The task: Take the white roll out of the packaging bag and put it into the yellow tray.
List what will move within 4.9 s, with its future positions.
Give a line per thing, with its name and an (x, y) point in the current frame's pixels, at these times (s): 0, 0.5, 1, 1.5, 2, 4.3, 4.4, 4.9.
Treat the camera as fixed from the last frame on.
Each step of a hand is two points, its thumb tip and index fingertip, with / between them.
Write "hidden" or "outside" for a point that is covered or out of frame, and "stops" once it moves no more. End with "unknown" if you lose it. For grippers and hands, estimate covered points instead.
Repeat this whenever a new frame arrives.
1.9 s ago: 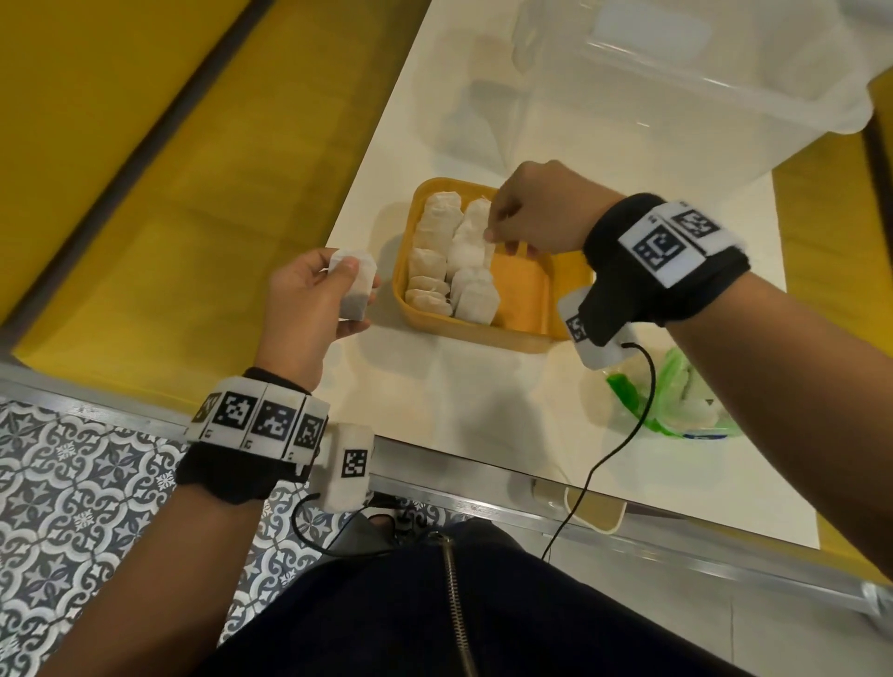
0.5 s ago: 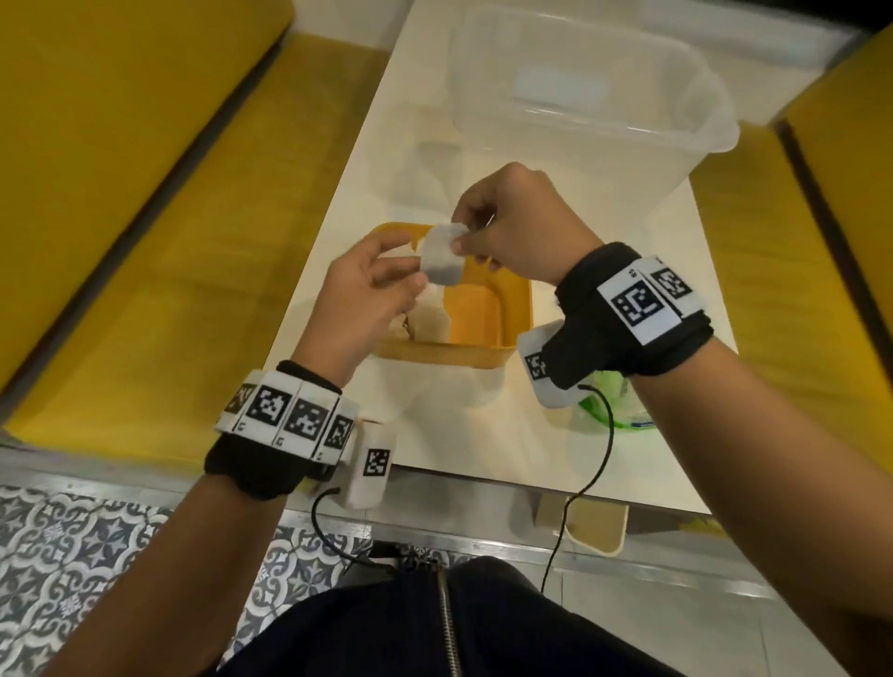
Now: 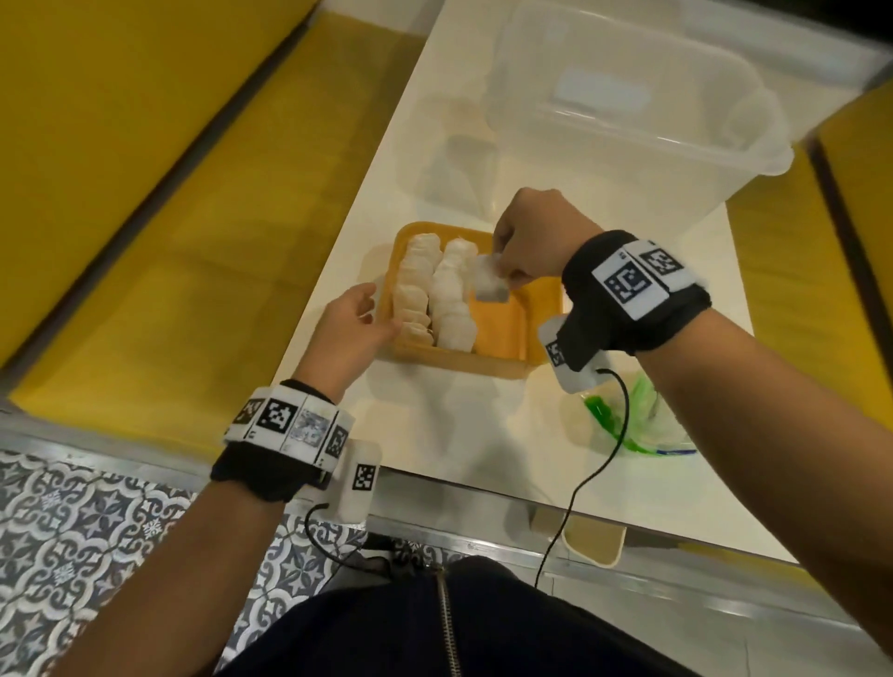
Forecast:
white roll: (487, 278) (452, 338) (445, 340) (447, 341) stops
left hand: (404, 317)/(392, 282) (409, 323)/(416, 296) stops
right hand: (513, 266)/(503, 266) (468, 342)/(475, 346) (452, 329)/(468, 338) (447, 334)/(461, 343) (464, 337)/(487, 330) (474, 279)/(469, 268) (472, 274)/(468, 264) (458, 269)/(454, 262)

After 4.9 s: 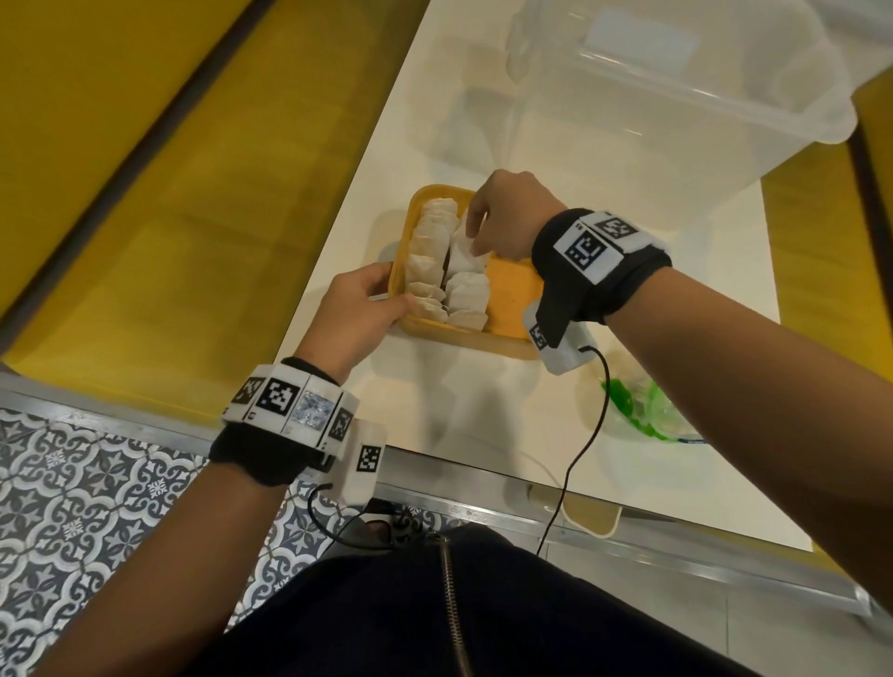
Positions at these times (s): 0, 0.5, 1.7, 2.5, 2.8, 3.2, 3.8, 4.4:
green and clear packaging bag: (654, 408) (654, 408) (719, 390) (725, 408) (734, 394) (742, 418) (720, 395) (708, 397)
bunch of white rolls: hidden hidden hidden (722, 387) (792, 378) (807, 355) (685, 324) (631, 338)
left hand: (419, 293)/(428, 268) (397, 267)/(388, 229) (691, 420)/(713, 343) (703, 433)/(711, 348) (692, 398)/(703, 332) (829, 334)/(788, 302) (708, 315)/(699, 313) (653, 327)/(650, 309)
right hand: (475, 240)/(471, 231) (694, 221)/(684, 225) (706, 413)/(695, 381) (717, 405)/(709, 415) (774, 379)/(784, 380) (794, 353)/(788, 349) (755, 373)/(734, 359) (708, 386)/(711, 383)

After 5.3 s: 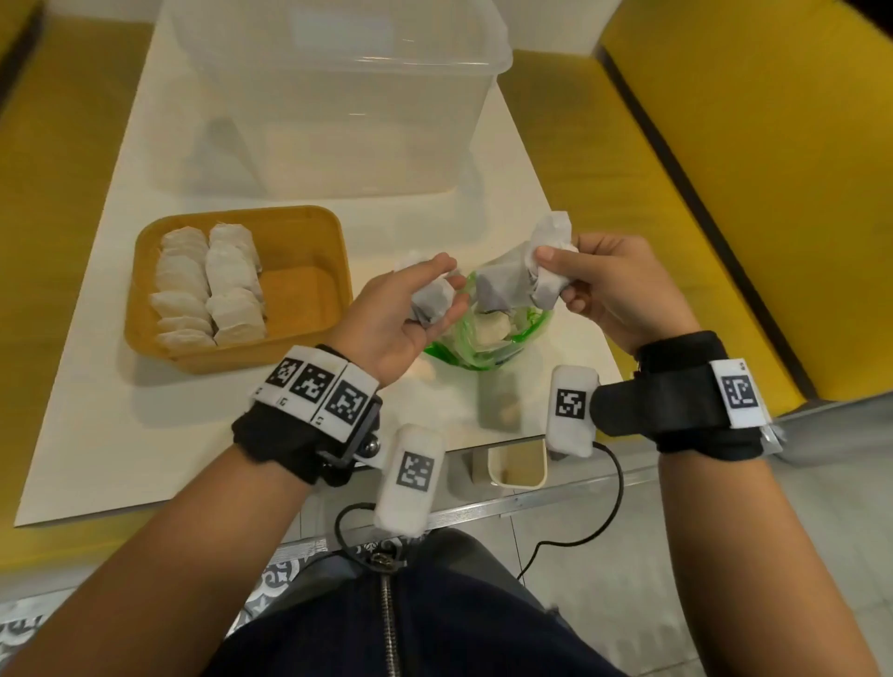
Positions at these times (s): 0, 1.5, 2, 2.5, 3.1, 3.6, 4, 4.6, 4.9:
bunch of white rolls: (431, 293) (277, 258) (214, 274) (259, 271) (270, 285) (274, 310) (194, 313) outside outside
white roll: (502, 283) (401, 301) (377, 279) (336, 240) (337, 289) (321, 295) (320, 235) (273, 242) (272, 260)
left hand: (451, 259)/(459, 264) (293, 247)/(285, 225) (214, 268)/(226, 239) (261, 276)/(258, 245) (285, 285)/(285, 262) (311, 304)/(310, 265) (215, 275)/(221, 262) (15, 294)/(5, 288) (17, 294)/(10, 287)
right hand: (535, 256)/(536, 267) (405, 265)/(398, 256) (392, 273)/(384, 278) (345, 208)/(339, 204) (349, 269)/(336, 249) (315, 270)/(314, 258) (310, 207)/(299, 199) (264, 206)/(257, 201) (268, 215)/(263, 214)

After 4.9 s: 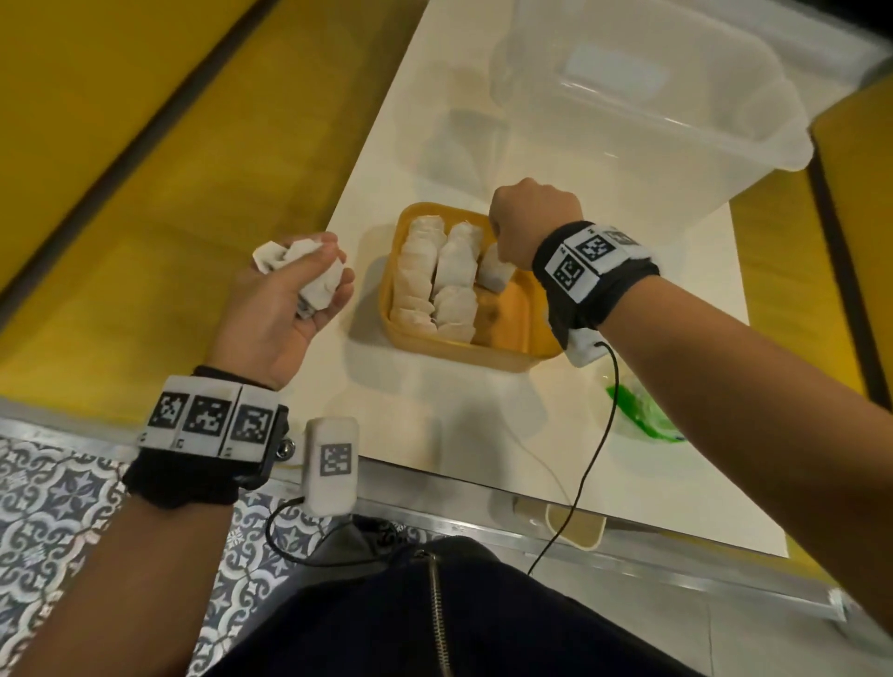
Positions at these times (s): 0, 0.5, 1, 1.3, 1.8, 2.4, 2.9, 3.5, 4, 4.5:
bunch of white rolls: (307, 274) (335, 283) (433, 288) (454, 315) (473, 331) (466, 348) (482, 350) (485, 330) stops
white roll: hidden hidden hidden hidden hidden (503, 344) (522, 338) (592, 309) (532, 344) (544, 337)
left hand: (332, 244)/(332, 238) (350, 249)/(358, 246) (456, 285)/(474, 264) (485, 302)/(490, 279) (495, 317)/(500, 288) (487, 327)/(492, 301) (500, 333)/(504, 315) (485, 315)/(489, 294) (500, 313)/(503, 298) (496, 318)/(507, 303)
right hand: (513, 229)/(505, 225) (512, 223)/(501, 218) (457, 276)/(461, 267) (479, 328)/(491, 305) (515, 327)/(524, 327) (526, 338)/(538, 340) (551, 324)/(555, 326) (620, 310)/(614, 298) (537, 330)/(550, 331) (548, 324)/(562, 316)

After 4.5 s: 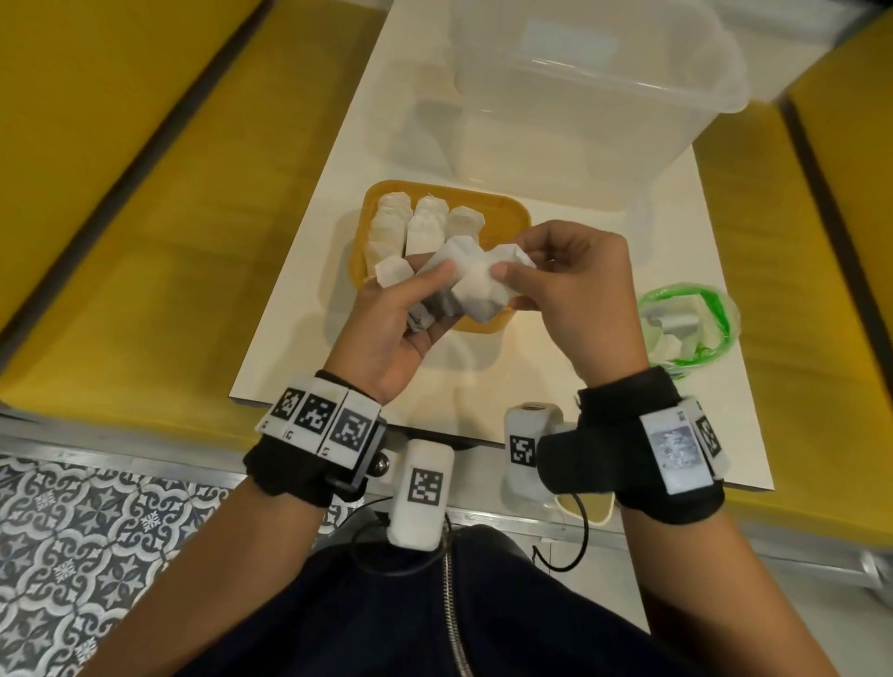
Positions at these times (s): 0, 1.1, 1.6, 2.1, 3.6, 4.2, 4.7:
bunch of white rolls: (435, 276) (306, 263) (314, 260) (315, 258) (319, 269) stops
white roll: (493, 276) (464, 253) (465, 254) (460, 253) stops
left hand: (447, 263)/(456, 249) (307, 241)/(302, 238) (317, 242)/(313, 239) (320, 241)/(314, 239) (320, 252)/(316, 251) (322, 253)/(318, 253) (326, 254)/(326, 245)
right hand: (495, 263)/(506, 254) (471, 234)/(466, 220) (459, 236)/(470, 205) (476, 249)/(472, 225) (475, 244)/(478, 220) (471, 236)/(467, 221) (477, 209)/(466, 206)

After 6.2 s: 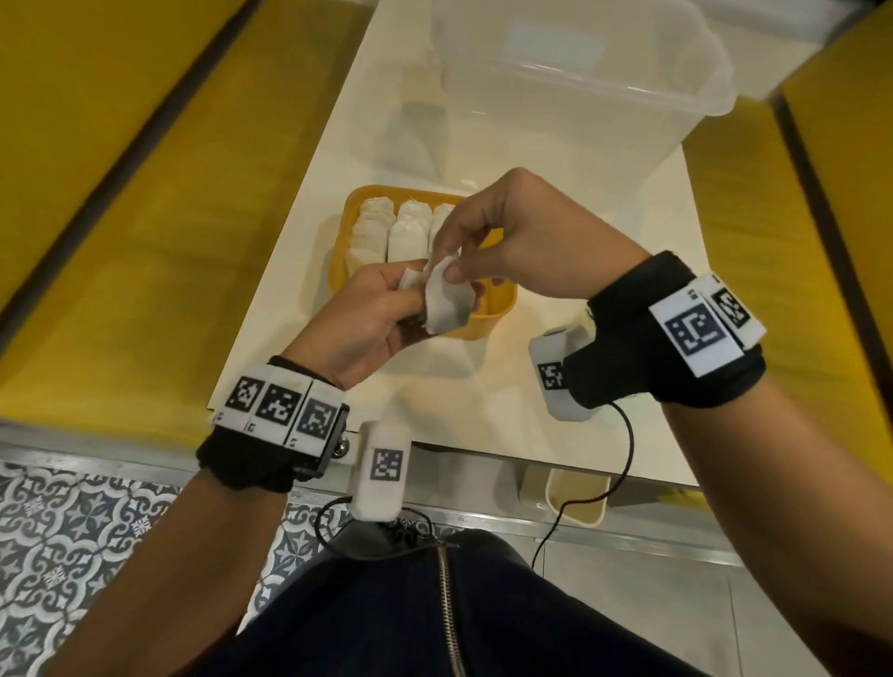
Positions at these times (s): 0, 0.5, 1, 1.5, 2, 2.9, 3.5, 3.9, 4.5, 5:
green and clear packaging bag: (597, 359) (597, 359) (597, 359) (597, 359) (597, 359) (597, 359) (597, 359) (597, 359) (663, 344) (648, 354)
bunch of white rolls: (413, 288) (325, 257) (291, 262) (292, 260) (321, 259) (450, 277) (445, 290) stops
white roll: (446, 296) (487, 223) (458, 279) (446, 276) (447, 275) hidden hidden (448, 262) stops
left hand: (444, 288)/(467, 276) (331, 235)/(346, 224) (298, 244)/(306, 229) (303, 241)/(308, 228) (325, 260)/(328, 228) (350, 266)/(321, 223) (364, 285)/(366, 256) (396, 233)/(402, 198) (633, 342)/(653, 326) (613, 370)/(636, 315)
right hand: (449, 270)/(441, 266) (495, 199)/(482, 196) (440, 261)/(446, 239) (454, 279)/(462, 245) (449, 252)/(457, 229) (457, 247)/(453, 249) (459, 264)/(457, 255) (638, 221)/(643, 226) (698, 318)/(688, 320) (680, 359)/(667, 328)

